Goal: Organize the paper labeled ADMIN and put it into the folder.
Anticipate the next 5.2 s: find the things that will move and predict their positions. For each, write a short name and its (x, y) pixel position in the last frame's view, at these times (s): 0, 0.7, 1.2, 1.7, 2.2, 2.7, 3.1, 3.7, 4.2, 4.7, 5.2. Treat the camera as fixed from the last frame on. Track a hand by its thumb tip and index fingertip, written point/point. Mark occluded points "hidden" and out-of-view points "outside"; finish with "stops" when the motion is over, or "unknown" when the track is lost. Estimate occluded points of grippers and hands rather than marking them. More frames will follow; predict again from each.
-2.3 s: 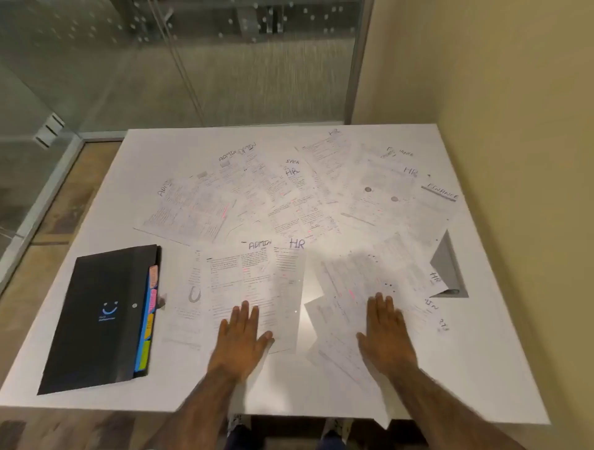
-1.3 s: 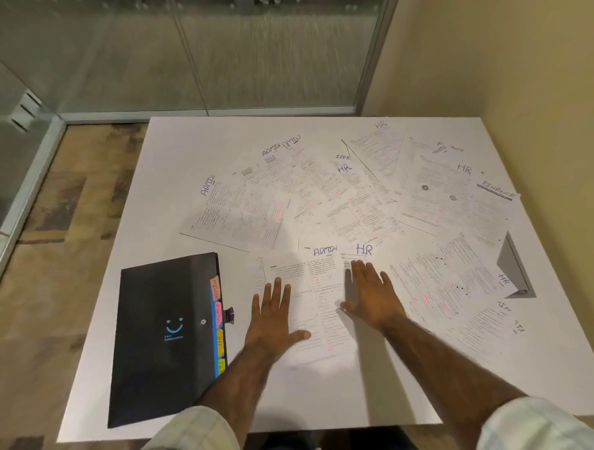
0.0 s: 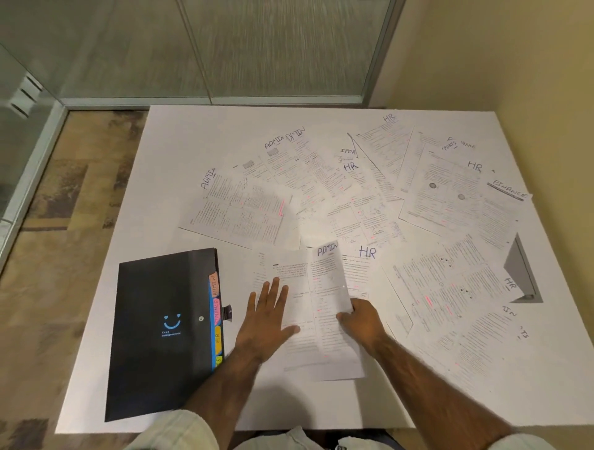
ADMIN sheet with two text columns: (314, 314) (348, 306) (366, 294) (397, 294) (396, 287) (401, 290) (410, 295) (425, 287) (455, 267) hidden hidden
ADMIN sheet with dense text: (461, 323) (461, 323) (461, 323) (462, 349) (470, 351) (523, 343) outside (495, 314) (491, 297) (469, 276) (476, 274)
left hand: (298, 322)/(279, 280) (336, 297)/(338, 283) (383, 284)/(373, 271) (429, 291)/(420, 273) (426, 288)/(416, 271) (429, 288)/(423, 274) (440, 286)/(428, 278) (511, 284)/(471, 271) (534, 281)/(481, 262) (468, 279)/(484, 263) (461, 274)/(484, 265)
right hand: (343, 316)/(339, 312) (392, 317)/(387, 309) (497, 320)/(506, 322) (506, 315)/(521, 314) (513, 319)/(525, 315) outside outside (588, 293)/(577, 304) (553, 295)/(550, 282) (521, 291)/(527, 274) (524, 281)/(528, 267)

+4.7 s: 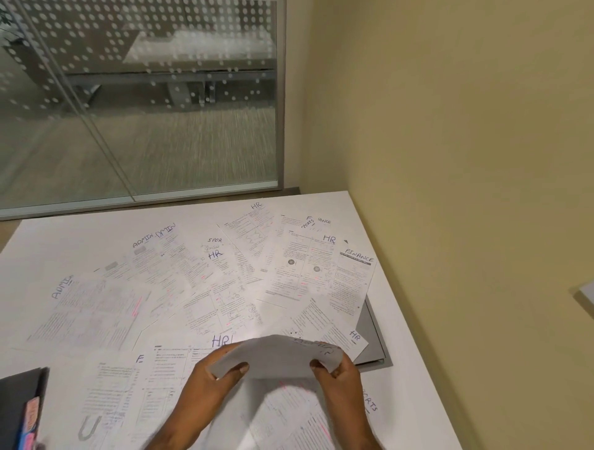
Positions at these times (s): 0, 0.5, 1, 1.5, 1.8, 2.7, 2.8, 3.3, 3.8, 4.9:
ADMIN sheet with dense text: (277, 357) (284, 354) (299, 355) (276, 357) (199, 364) (160, 364) (155, 366) (163, 359) (130, 349) hidden
ADMIN sheet with pink highlight: (91, 315) (91, 315) (91, 315) (91, 315) (91, 315) (85, 319) (83, 316) (28, 302) (1, 367) (84, 388)
left hand: (247, 367)/(253, 348) (245, 361)/(255, 349) (243, 369)/(253, 362) (214, 375)/(221, 381) (130, 362)/(135, 382) (43, 335)/(10, 333) (41, 336)/(11, 331) outside outside outside/(23, 362)
right hand: (312, 367)/(312, 349) (315, 355)/(318, 340) (323, 354)/(322, 354) (287, 359)/(288, 353) (231, 366)/(223, 362) (178, 392)/(163, 393) (175, 395)/(160, 398) (186, 377)/(174, 377) (153, 355)/(139, 357) (90, 377)/(97, 370)

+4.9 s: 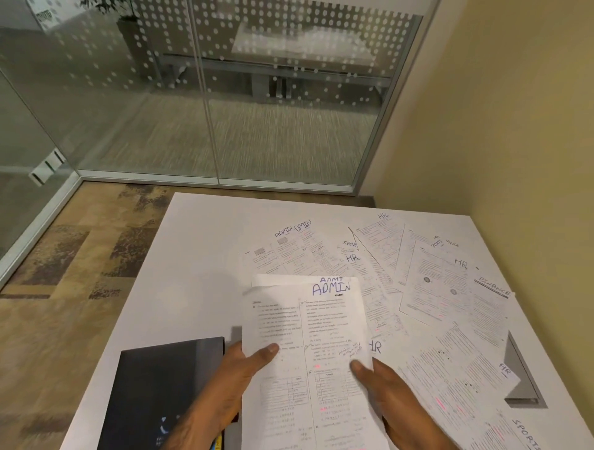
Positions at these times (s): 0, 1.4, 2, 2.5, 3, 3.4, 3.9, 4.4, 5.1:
ADMIN sheet with pink highlight: (308, 371) (232, 351) (236, 343) (247, 350) (325, 349) hidden hidden hidden hidden
ADMIN sheet with two gray diagrams: (283, 256) (283, 256) (292, 273) (361, 294) (397, 314) (396, 345) (343, 346) (257, 343) (278, 339)
ADMIN sheet with tables: (316, 249) (316, 249) (316, 249) (316, 249) (316, 249) (316, 249) (316, 249) (316, 249) (353, 257)
left hand: (283, 348)/(280, 338) (227, 353)/(210, 337) (232, 349)/(208, 335) (232, 362)/(230, 354) (313, 322)/(317, 319) (364, 332)/(355, 320) (313, 335)/(313, 329) (244, 362)/(235, 344) (256, 341)/(261, 331)
right hand: (349, 367)/(337, 359) (321, 293)/(338, 286) (324, 294)/(331, 288) (398, 343)/(400, 343) (444, 379)/(447, 379) (451, 411)/(456, 404) (406, 339)/(408, 346) (344, 279)/(359, 271) (383, 281)/(382, 278)

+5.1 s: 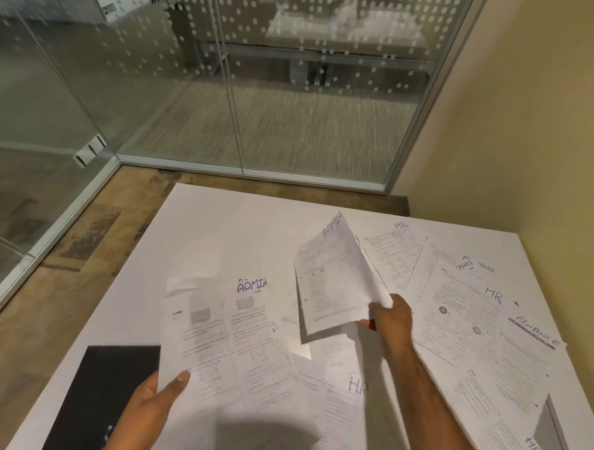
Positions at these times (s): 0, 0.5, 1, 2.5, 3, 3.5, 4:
ADMIN sheet with two gray diagrams: (230, 366) (304, 408) hidden hidden hidden hidden hidden
ADMIN sheet with tables: (339, 278) (430, 442) outside outside outside outside outside
left hand: (190, 373)/(198, 361) (297, 394)/(298, 374) outside/(369, 430) outside outside outside outside
right hand: (375, 311)/(375, 306) outside outside outside outside outside outside

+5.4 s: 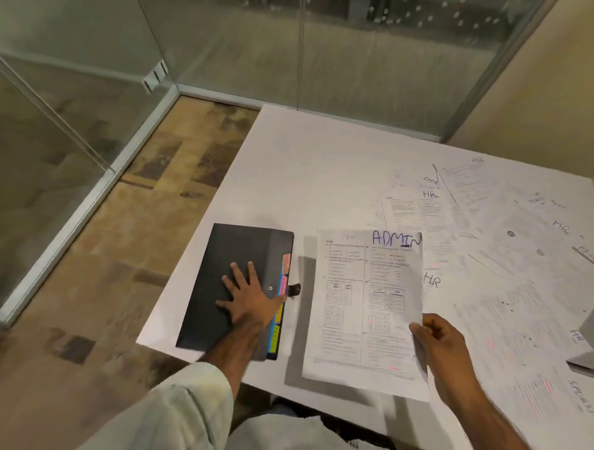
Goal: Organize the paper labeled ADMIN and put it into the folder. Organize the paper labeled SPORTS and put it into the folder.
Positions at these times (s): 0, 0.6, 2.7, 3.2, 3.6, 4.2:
ADMIN sheet with tables: (368, 311) (339, 312) (259, 277) hidden hidden hidden
black folder with colored tabs: (238, 291) (236, 290) (240, 285) (238, 288) (253, 264) (253, 264)
left hand: (287, 295)/(247, 263) (270, 287)/(254, 272) (254, 286)/(248, 264) (276, 288)/(263, 260) (314, 295)/(301, 270) (440, 331)/(420, 305)
right hand: (413, 329)/(408, 328) (385, 333)/(379, 333) (260, 287)/(263, 292) (346, 323)/(340, 345) (409, 355)/(408, 379) (524, 384)/(529, 381)

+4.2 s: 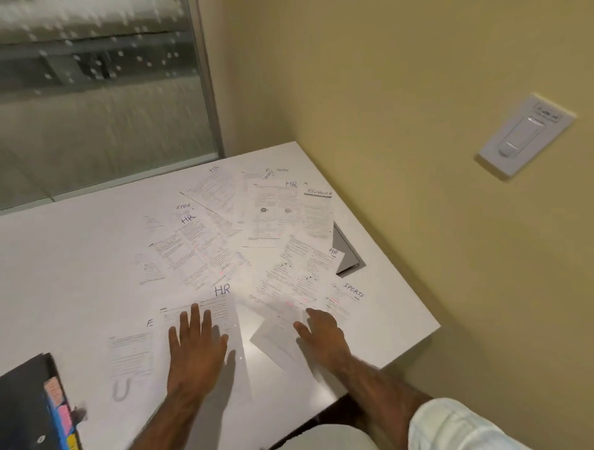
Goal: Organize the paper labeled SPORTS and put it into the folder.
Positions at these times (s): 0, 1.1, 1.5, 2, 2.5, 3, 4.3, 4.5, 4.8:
SPORTS sheet with pink highlights: (320, 315) (329, 321) (331, 322) (378, 273) (367, 254) (275, 285) (280, 278) (285, 276) (284, 283)
HR sheet: (200, 348) (200, 348) (200, 348) (200, 348) (200, 348) (200, 348) (254, 337) (254, 357) (254, 357)
FINANCE sheet with horseshoe diagrams: (130, 376) (130, 376) (130, 376) (130, 376) (130, 376) (130, 376) (130, 376) (162, 372) (172, 373)
left hand: (223, 338)/(207, 325) (306, 332)/(297, 307) (305, 328)/(297, 306) (308, 327)/(300, 310) (311, 276)/(303, 272) (211, 328)/(203, 331) (213, 352)/(210, 357) (180, 356)/(173, 360) (164, 370)/(105, 367)
right hand: (297, 324)/(308, 313) (344, 301)/(359, 290) (351, 307)/(350, 302) (413, 256)/(412, 263) (393, 213)/(395, 223) (299, 265)/(292, 263) (305, 260)/(299, 256) (311, 260)/(306, 256) (305, 268)/(301, 265)

